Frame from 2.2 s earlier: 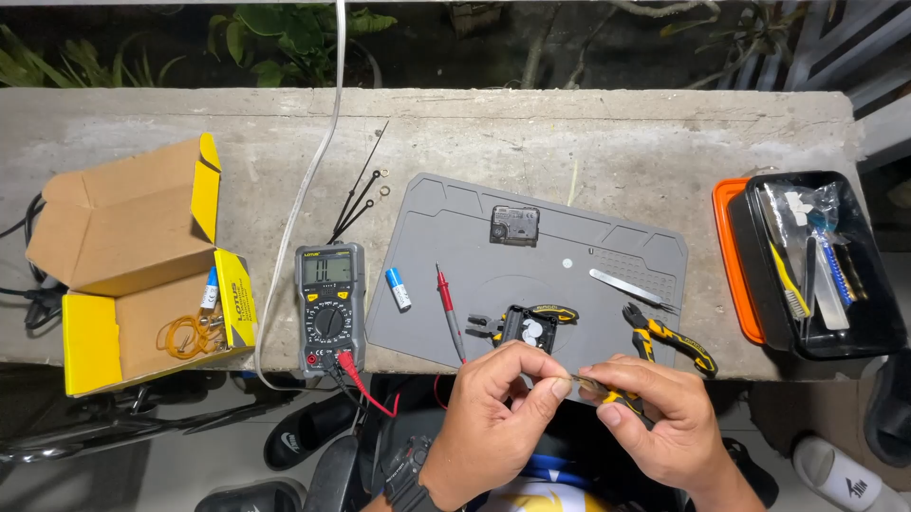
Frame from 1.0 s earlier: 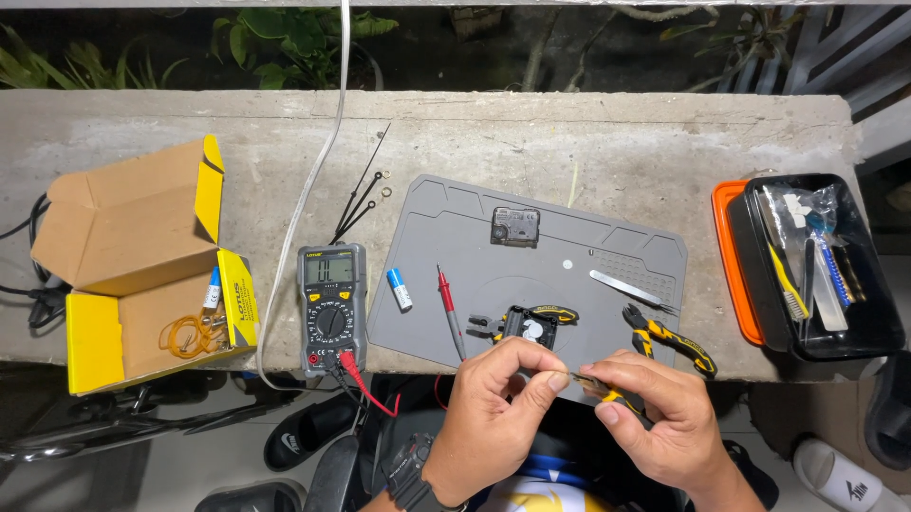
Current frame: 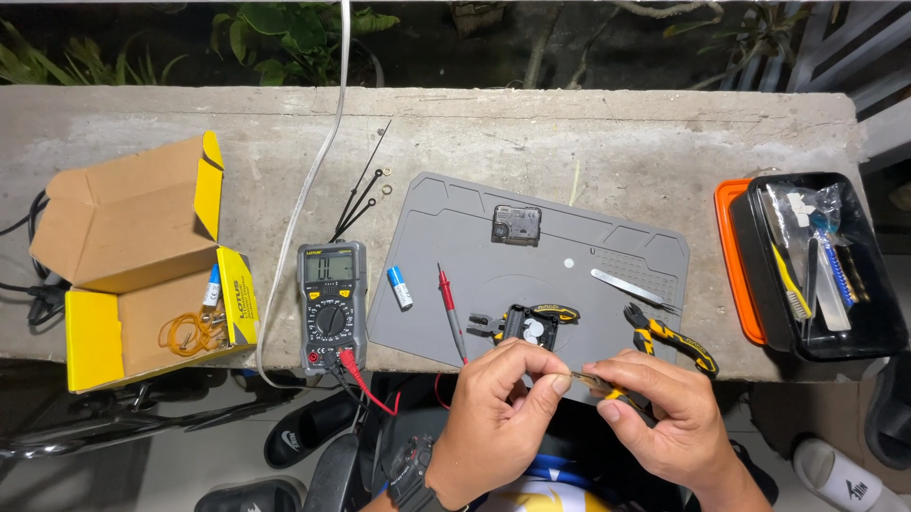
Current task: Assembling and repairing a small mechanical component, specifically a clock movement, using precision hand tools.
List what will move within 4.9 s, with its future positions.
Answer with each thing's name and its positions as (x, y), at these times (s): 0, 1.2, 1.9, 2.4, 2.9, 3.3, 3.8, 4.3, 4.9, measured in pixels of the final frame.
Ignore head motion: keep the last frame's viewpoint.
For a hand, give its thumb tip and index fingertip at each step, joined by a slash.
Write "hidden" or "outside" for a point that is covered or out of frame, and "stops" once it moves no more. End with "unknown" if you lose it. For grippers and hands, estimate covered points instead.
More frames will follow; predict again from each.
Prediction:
left hand: (561, 375)/(562, 387) (554, 365)/(557, 369) (556, 364)/(560, 375) (554, 370)/(557, 383) (570, 370)/(571, 381) stops
right hand: (601, 401)/(587, 372) (601, 402)/(580, 387) (593, 404)/(583, 380) (608, 408)/(589, 382) (607, 400)/(606, 370) stops

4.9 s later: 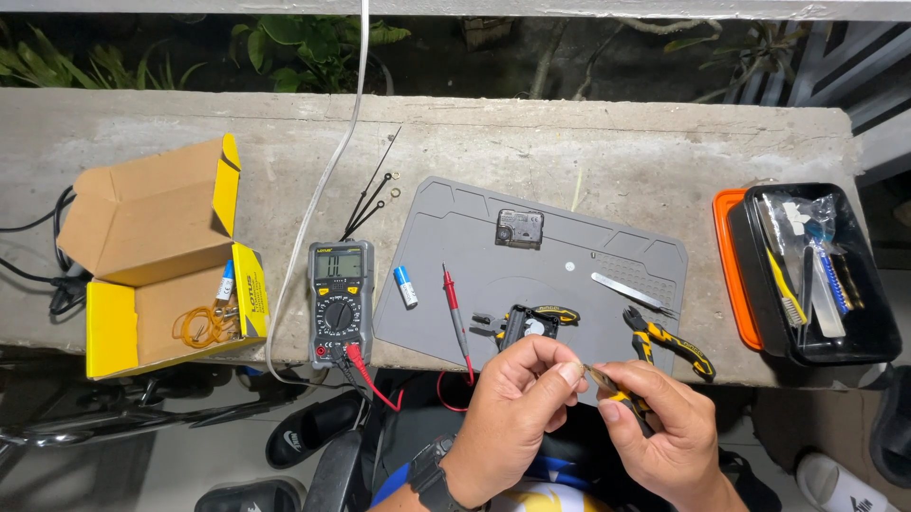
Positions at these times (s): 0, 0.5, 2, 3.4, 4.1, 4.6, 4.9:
yellow and black needle-nose pliers: (622, 397) (611, 399) (644, 415) (631, 407) (627, 404) stops
tiny metal contact piece: (585, 367) (580, 360) (596, 385) (588, 377) (583, 373) (574, 368) (574, 367)
right hand: (605, 399)/(600, 371) (596, 400)/(603, 369) (633, 423)/(614, 394) (613, 407)/(617, 377) (612, 403)/(614, 374) stops

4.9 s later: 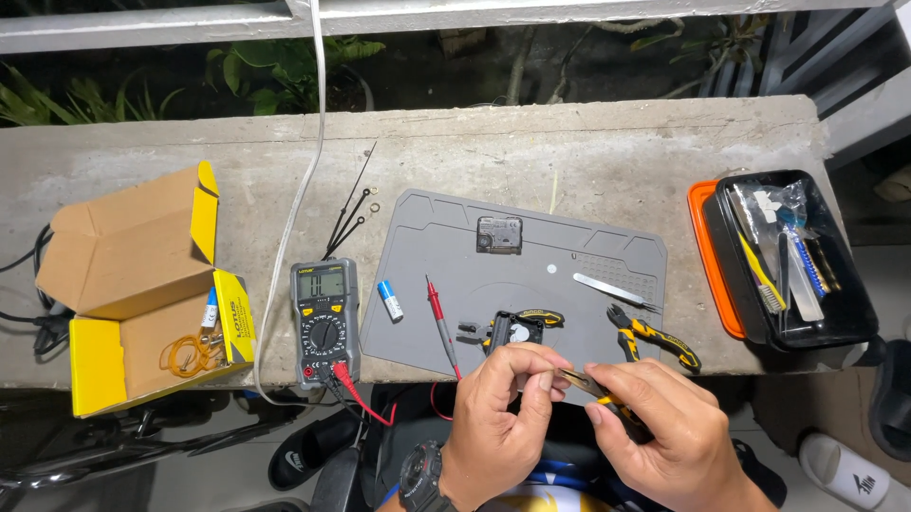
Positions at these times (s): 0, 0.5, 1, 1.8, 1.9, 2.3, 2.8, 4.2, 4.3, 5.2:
yellow and black needle-nose pliers: (606, 400) (607, 401) (603, 383) (562, 368) (558, 366) (562, 374) (566, 379) (582, 395) (584, 398) (577, 375)
tiny metal contact piece: (555, 370) (555, 373) (557, 353) (518, 337) (515, 338) (513, 350) (519, 356) (527, 382) (529, 383) (526, 354)
left hand: (543, 375)/(552, 370) (542, 375)/(552, 377) (528, 362)/(538, 354) (500, 341)/(502, 341) (498, 344)/(503, 344) (502, 352)/(504, 356) (508, 359)/(512, 364) (515, 381)/(517, 383) (513, 381)/(517, 388) (511, 358)/(513, 362)
right hand: (591, 402)/(592, 373) (592, 406)/(589, 374) (591, 384)/(587, 364) (553, 362)/(549, 338) (550, 363)/(547, 340) (550, 371)/(550, 347) (555, 379)/(554, 355) (568, 402)/(563, 382) (570, 406)/(562, 385) (569, 386)/(552, 377)

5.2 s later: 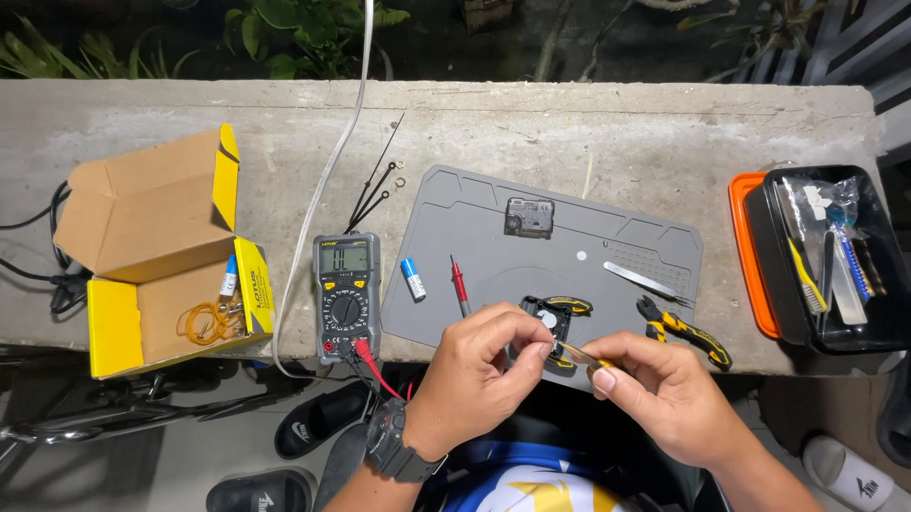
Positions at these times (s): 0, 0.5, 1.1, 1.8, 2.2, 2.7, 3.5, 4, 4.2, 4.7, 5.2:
yellow and black needle-nose pliers: (605, 366) (665, 298) (660, 228) (670, 228) stops
silver tweezers: (643, 280) (643, 280) (643, 280) (629, 262) (630, 247) (650, 261) (597, 263) (606, 271) (596, 276) (587, 286) (585, 290)
tiny metal contact piece: (555, 341) hidden hidden hidden hidden hidden (539, 289) (545, 293) (543, 292) (533, 296) (531, 297)
left hand: (543, 345)/(546, 349) (520, 323)/(522, 333) (529, 302)/(535, 314) (525, 288)/(531, 298) (539, 287)/(548, 299) (543, 293)/(550, 298) (525, 294)/(530, 296) (524, 320)/(521, 268) (527, 360)/(534, 272) (527, 353)/(525, 271) (528, 352)/(525, 282)
right hand: (597, 377)/(578, 366) (653, 307)/(655, 266) (648, 240)/(656, 215) (634, 275)/(639, 265) (627, 262)/(626, 226) (621, 283)/(635, 259) (576, 281)/(592, 265) (587, 284)/(605, 272) (577, 290)/(593, 278) (574, 298)/(587, 290) (572, 301)/(586, 293)

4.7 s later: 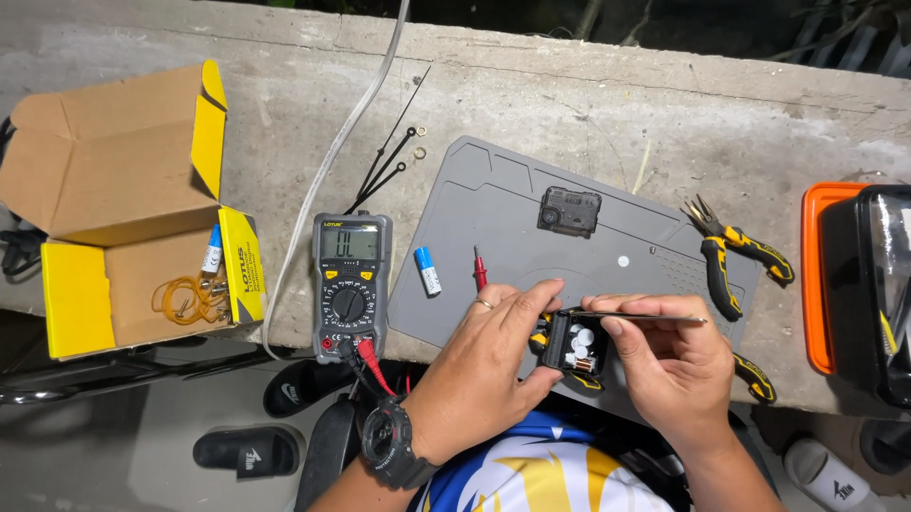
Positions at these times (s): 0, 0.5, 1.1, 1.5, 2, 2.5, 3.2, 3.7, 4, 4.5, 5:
silver tweezers: (636, 316) (634, 320) (629, 317) (628, 312) (632, 292) (628, 285) (632, 275) stops
right hand: (614, 322)/(632, 316) (610, 324)/(630, 319) (607, 322)/(622, 316) (605, 319)/(622, 311) (601, 302)/(618, 292) (596, 298)/(610, 288) (605, 291)/(620, 278) stops

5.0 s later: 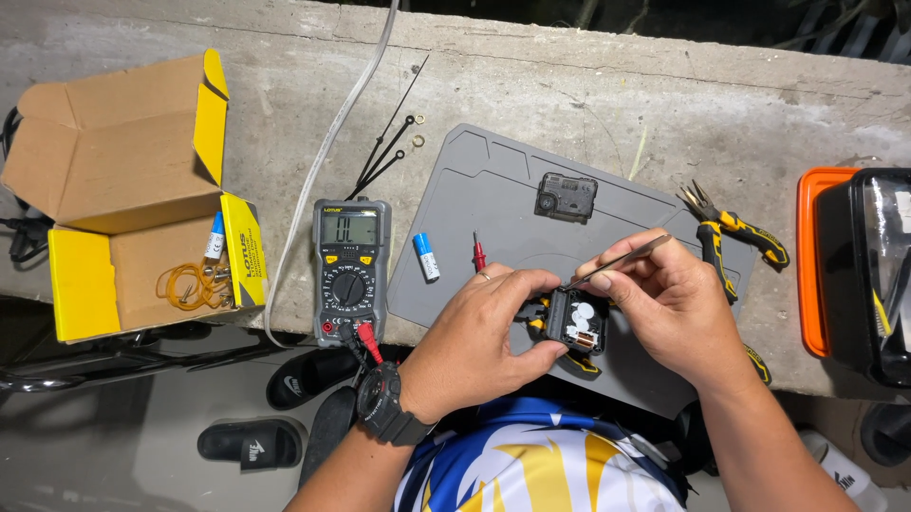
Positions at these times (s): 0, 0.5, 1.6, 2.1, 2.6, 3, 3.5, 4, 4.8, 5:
silver tweezers: (621, 260) (622, 271) (621, 277) (636, 283) (629, 287) stops
left hand: (556, 347)/(556, 287) (560, 331)/(560, 279) (554, 295)/(553, 300) stops
right hand: (602, 278)/(609, 263) (601, 286)/(611, 275) (602, 291)/(607, 276) (618, 292)/(626, 282) (607, 297)/(618, 283) stops

